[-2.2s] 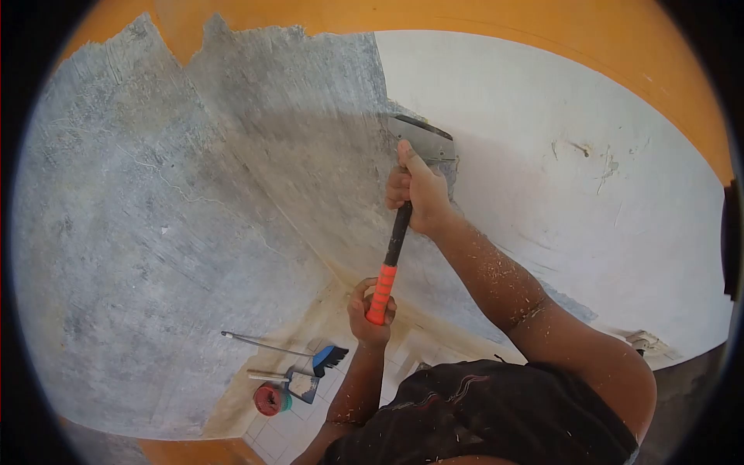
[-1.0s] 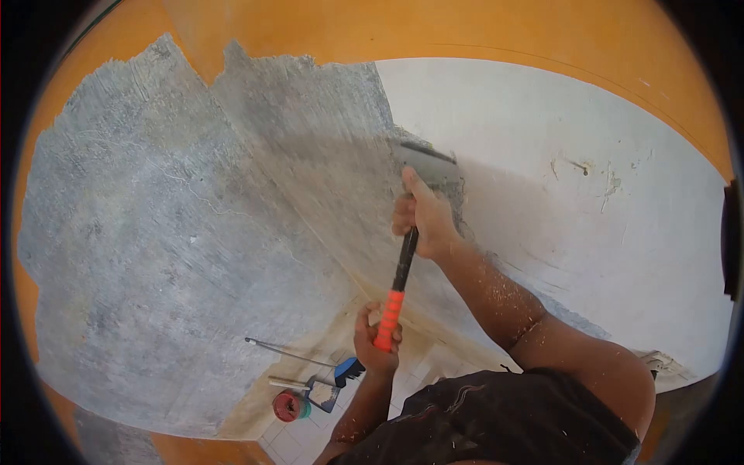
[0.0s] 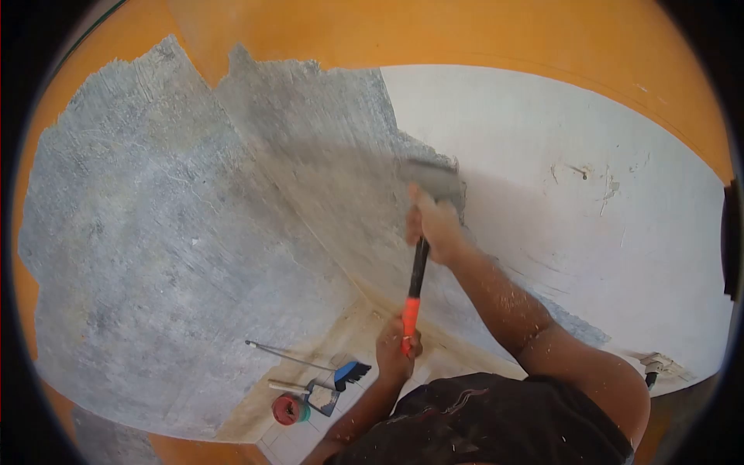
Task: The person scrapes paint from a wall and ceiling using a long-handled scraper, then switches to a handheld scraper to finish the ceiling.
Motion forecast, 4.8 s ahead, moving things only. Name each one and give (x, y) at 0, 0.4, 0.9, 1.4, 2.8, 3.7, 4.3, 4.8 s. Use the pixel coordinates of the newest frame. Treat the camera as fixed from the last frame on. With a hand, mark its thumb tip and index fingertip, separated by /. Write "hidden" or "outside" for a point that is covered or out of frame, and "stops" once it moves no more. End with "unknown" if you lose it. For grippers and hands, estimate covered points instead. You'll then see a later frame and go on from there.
long-handled scraper with orange grip: (420, 258) (424, 254) (417, 246) (431, 261) (420, 249) (394, 247) (411, 258) (394, 233)
left hand: (395, 322)/(409, 312) (395, 324)/(410, 313) (385, 319)/(402, 311) (392, 321)/(407, 330) (394, 318)/(406, 321) (373, 313)/(385, 313) (386, 315)/(401, 314) (373, 302)/(386, 302)
right hand: (413, 184)/(419, 207) (419, 179)/(429, 205) (417, 173)/(424, 200) (422, 182)/(427, 205) (413, 166)/(416, 185) (392, 167)/(394, 183) (399, 180)/(410, 197) (390, 151)/(400, 171)

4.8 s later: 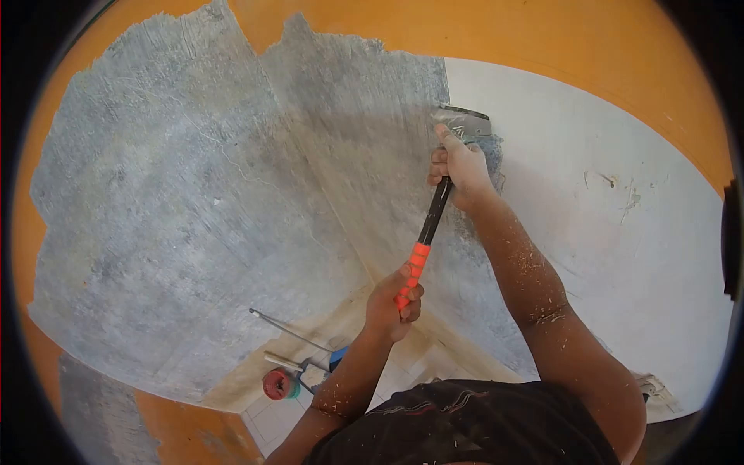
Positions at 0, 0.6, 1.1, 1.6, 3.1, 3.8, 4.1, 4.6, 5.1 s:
long-handled scraper with orange grip: (436, 209) (443, 242) (437, 222) (433, 210) (437, 211) (440, 229) (439, 230) (445, 234) (443, 214)
left hand: (405, 274)/(416, 277) (410, 290)/(419, 293) (405, 279)/(415, 282) (395, 273)/(408, 269) (401, 272)/(410, 280) (409, 282)/(418, 287) (405, 281)/(416, 285) (413, 290)/(424, 291) (410, 281)/(419, 274)
right hand: (444, 133)/(449, 153) (448, 162)/(452, 182) (442, 149)/(447, 166) (444, 136)/(446, 157) (444, 140)/(448, 162) (443, 156)/(450, 177) (444, 153)/(449, 173) (450, 158)/(456, 178) (455, 141)/(461, 162)

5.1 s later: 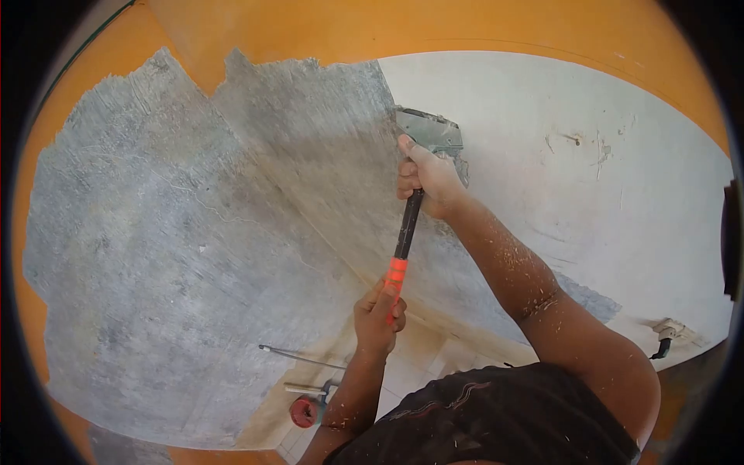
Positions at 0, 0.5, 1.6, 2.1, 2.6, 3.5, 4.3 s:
long-handled scraper with orange grip: (410, 216) (419, 225) (423, 216) (428, 227) (434, 240) (415, 218) (415, 223)
left hand: (394, 289)/(403, 280) (400, 294)/(409, 288) (408, 286)/(418, 288) (410, 293)/(419, 296) (417, 299)/(429, 294) (397, 289)/(413, 282) (396, 292)/(413, 284)
right hand: (405, 141)/(416, 160) (409, 150)/(419, 167) (410, 141)/(422, 162) (410, 158)/(418, 169) (413, 166)/(421, 175) (404, 150)/(404, 158) (400, 149)/(406, 159)

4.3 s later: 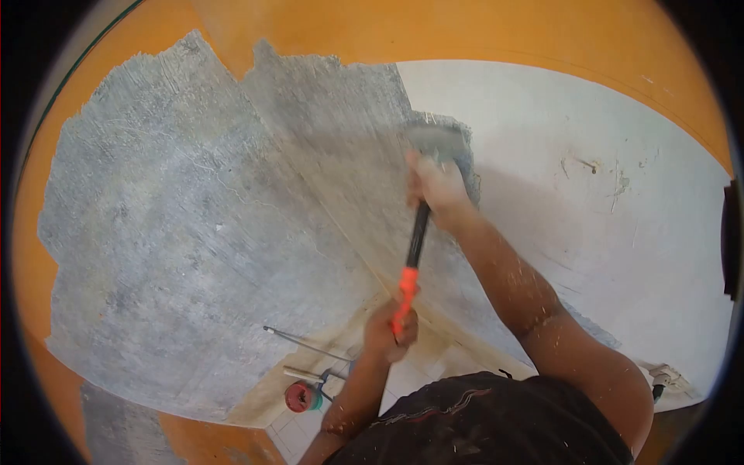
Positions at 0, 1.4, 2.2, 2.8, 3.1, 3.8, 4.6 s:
long-handled scraper with orange grip: (418, 232) (411, 226) (404, 228) (413, 227) (422, 241) (406, 228) (409, 227)
left hand: (392, 297)/(411, 292) (384, 291)/(403, 286) (376, 289)/(395, 284) (387, 292)/(404, 287) (397, 299)/(415, 296) (379, 293)/(397, 286) (353, 310)/(383, 284)

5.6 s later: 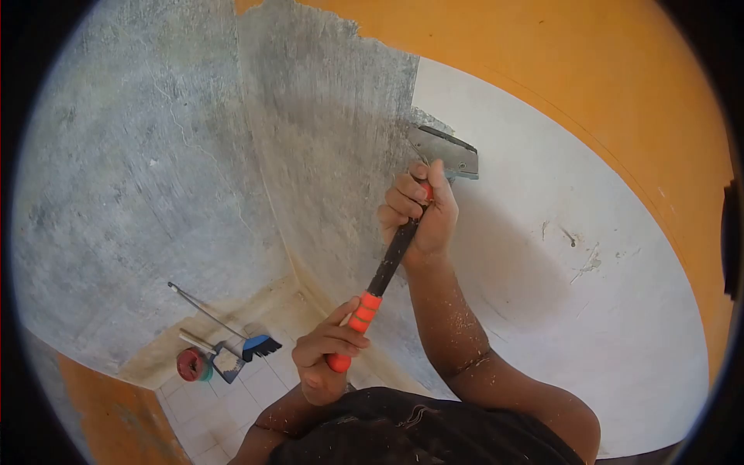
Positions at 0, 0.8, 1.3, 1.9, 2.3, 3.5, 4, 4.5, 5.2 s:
long-handled scraper with orange grip: (399, 245) (377, 241) (374, 241) (371, 226) (367, 224) (378, 237) (378, 225) (357, 219) (348, 208)
left hand: (303, 377)/(356, 351) (285, 367)/(318, 352) (299, 342)/(324, 336) (303, 323)/(320, 323) (305, 318)/(318, 321) (316, 322)/(332, 326) (318, 322)/(337, 325) (287, 309)/(313, 314) (271, 288)/(299, 296)
right hand: (440, 164)/(425, 177) (444, 163)/(417, 174) (444, 163)/(413, 175) (447, 157)/(410, 168) (446, 153)/(414, 172) (443, 154)/(415, 183) (441, 141)/(413, 171) (419, 128)/(395, 154) (415, 121)/(391, 150)

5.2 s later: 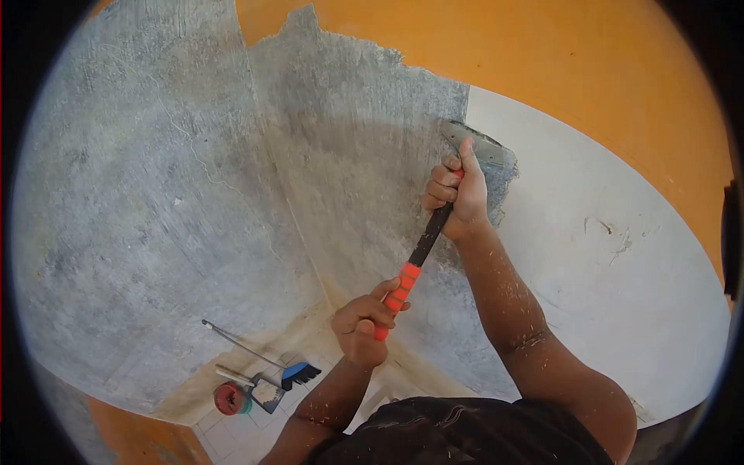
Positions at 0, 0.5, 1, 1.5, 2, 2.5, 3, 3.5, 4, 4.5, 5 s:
long-handled scraper with orange grip: (434, 229) (440, 236) (439, 251) (442, 241) (439, 230) (446, 218) (444, 248) (453, 236) (455, 233) (464, 242) (462, 248)
left hand: (371, 313)/(392, 316) (385, 322)/(403, 326) (377, 333)/(398, 333) (382, 318)/(405, 325) (372, 315)/(400, 321) (381, 312)/(409, 316) (373, 339)/(399, 338) (390, 324)/(412, 327) (391, 326)/(407, 327) (405, 328)/(418, 332) (401, 338)/(419, 337)
right hand: (475, 145)/(459, 173) (476, 150)/(461, 179) (475, 163)/(462, 191) (473, 155)/(461, 183) (478, 144)/(464, 172) (488, 130)/(472, 157) (485, 163)/(468, 189) (488, 152)/(473, 179) (501, 151)/(479, 178) (509, 164)/(484, 188) (507, 153)/(485, 181)

